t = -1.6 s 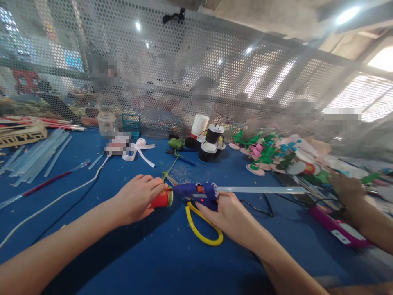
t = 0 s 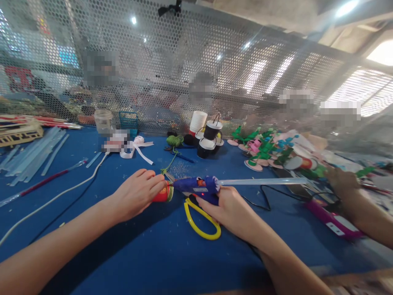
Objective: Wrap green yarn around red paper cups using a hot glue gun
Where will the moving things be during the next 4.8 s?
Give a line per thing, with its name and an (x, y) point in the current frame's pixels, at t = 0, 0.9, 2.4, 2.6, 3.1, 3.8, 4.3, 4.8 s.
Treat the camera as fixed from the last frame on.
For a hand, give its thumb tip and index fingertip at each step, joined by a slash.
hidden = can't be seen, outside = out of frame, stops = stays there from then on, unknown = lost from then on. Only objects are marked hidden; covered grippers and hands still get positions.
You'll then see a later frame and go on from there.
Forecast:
red paper cup: (161, 193) (160, 190) (162, 184) (163, 182) (165, 185) (180, 202) (183, 202) (182, 207)
blue hot glue gun: (200, 187) (200, 189) (202, 163) (199, 169) (201, 174) stops
left hand: (151, 200)/(164, 186) (152, 198)/(162, 183) (157, 192)/(162, 174) (160, 192)/(164, 172) (173, 198)/(167, 173) (159, 186)/(161, 188) (166, 185)/(161, 190) (170, 187)/(163, 185)
right hand: (198, 195)/(195, 197) (198, 197)/(194, 200) (202, 165)/(207, 175) (200, 169)/(205, 176) (170, 185)/(175, 173) (181, 191)/(176, 173) (184, 191)/(177, 173) (189, 195)/(176, 178)

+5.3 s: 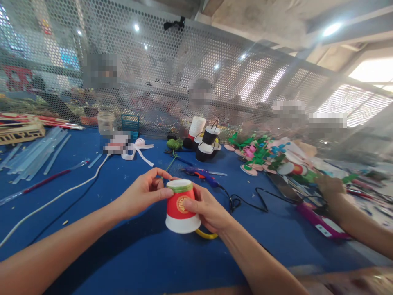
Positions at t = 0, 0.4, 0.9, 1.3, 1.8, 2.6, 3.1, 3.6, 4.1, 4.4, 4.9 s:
red paper cup: (182, 206) (182, 205) (181, 204) (170, 201) (153, 171) (144, 164) (120, 136) (138, 171) (160, 214) (160, 214) (166, 189)
ball of green yarn: (174, 144) (174, 144) (174, 144) (174, 144) (174, 144) (160, 142) (163, 145) stops
left hand: (175, 190)/(172, 182) (174, 188)/(172, 181) (171, 190)/(172, 181) (167, 186)/(168, 180) (139, 153)/(154, 153) (130, 146)/(146, 145) (102, 121)/(117, 121) unknown
right hand: (184, 202)/(172, 182) (186, 196)/(176, 182) (187, 193)/(175, 180) (180, 190)/(173, 181) (171, 156)/(171, 152) (171, 139)/(167, 137) (173, 186)/(172, 185) (173, 174)/(171, 178) (170, 205)/(168, 183) (175, 200)/(169, 183) (177, 181)/(177, 184)

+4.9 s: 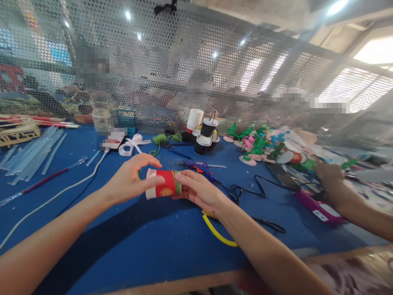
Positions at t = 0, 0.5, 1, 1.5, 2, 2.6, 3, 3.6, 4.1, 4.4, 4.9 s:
blue hot glue gun: (201, 170) (201, 170) (201, 170) (200, 168) (207, 155) (203, 173) (201, 176) (201, 178) (202, 177) (203, 174) (203, 173)
left hand: (165, 179)/(163, 168) (172, 198)/(169, 175) (172, 193)/(162, 176) (165, 200)/(162, 181) (163, 199)/(164, 178) (159, 193)/(162, 175) (159, 193)/(162, 176) (159, 193)/(162, 177) stops
right hand: (174, 175)/(174, 178) (178, 168)/(171, 177) (179, 171)/(178, 164) (202, 174)/(202, 173) (202, 166)/(205, 172) (198, 184)/(200, 186) (197, 187)/(199, 189) (197, 188)/(201, 192) (198, 187)/(205, 192) (199, 185)/(207, 192) (200, 183)/(212, 191)

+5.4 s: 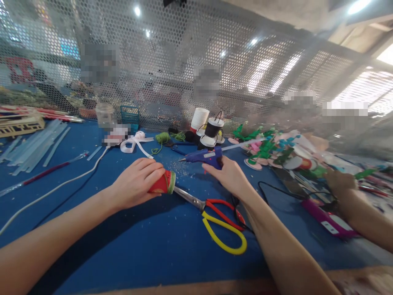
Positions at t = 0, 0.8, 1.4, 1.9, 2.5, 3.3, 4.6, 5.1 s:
red paper cup: (161, 183) (169, 197) (168, 194) (167, 191) (167, 190) (168, 194) stops
blue hot glue gun: (207, 158) (208, 169) stops
left hand: (161, 190)/(165, 174) (169, 201)/(172, 186) (168, 204)/(171, 183) (167, 201)/(171, 182) (166, 198)/(171, 181) (167, 199)/(170, 185) (169, 200)/(175, 188) (166, 195)/(179, 194)
right hand: (203, 164)/(208, 167) (169, 178)/(166, 177) (177, 173)/(179, 177) (184, 162)/(179, 173) (183, 163)/(182, 173) (172, 182)/(175, 183) (179, 176)/(177, 175) (178, 177)/(178, 174)

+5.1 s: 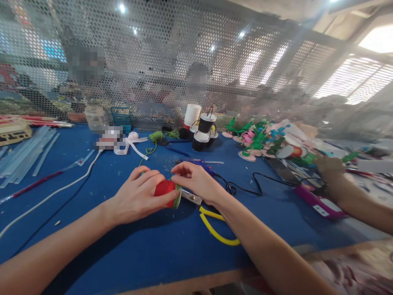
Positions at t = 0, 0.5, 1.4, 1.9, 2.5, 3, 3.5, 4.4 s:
red paper cup: (166, 193) (162, 186) (155, 189) (152, 188) (146, 188) (147, 178) (138, 178) (140, 181)
scissors with red and yellow handles: (205, 207) (205, 207) (205, 207) (205, 206) (201, 191) (202, 183) (199, 202) (202, 199)
left hand: (162, 196)/(174, 193) (162, 197)/(171, 180) (163, 198)/(158, 182) (159, 197)/(155, 181) (156, 194)/(149, 182) (154, 187)/(147, 170) (148, 186)/(141, 173) (138, 192)/(145, 174)
right hand: (172, 176)/(172, 173) (167, 175)/(170, 177) (161, 187)/(164, 174) (215, 217)/(201, 192) (202, 201)/(198, 187) (201, 178)/(199, 189) (194, 201)/(188, 200) (195, 222)/(194, 192)

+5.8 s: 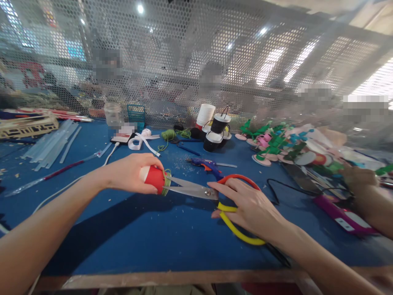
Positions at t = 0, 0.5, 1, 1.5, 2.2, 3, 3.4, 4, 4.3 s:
red paper cup: (155, 179) (157, 181) (159, 187) (160, 194) (158, 164) (172, 179) (170, 183) (173, 175) (165, 169)
blue hot glue gun: (209, 166) (209, 166) (209, 166) (209, 166) (209, 166) (209, 166) (209, 166) (206, 162) (215, 142)
scissors with red and yellow handles: (220, 197) (222, 198) (224, 201) (220, 201) (210, 202) stops
left hand: (156, 190)/(162, 174) (156, 190)/(171, 175) (156, 197)/(172, 179) (160, 208)/(177, 187) (162, 174)/(164, 155) (162, 158)/(161, 165) (178, 199)/(180, 170) (180, 178)/(180, 166) (176, 171)/(169, 159)
right hand: (211, 212)/(208, 184) (214, 214)/(210, 186) (219, 217)/(211, 189) (212, 210)/(206, 188) (214, 208)/(206, 191) (179, 182)/(181, 167) (175, 185)/(174, 170) (208, 169)/(209, 168) (209, 155)/(212, 154)

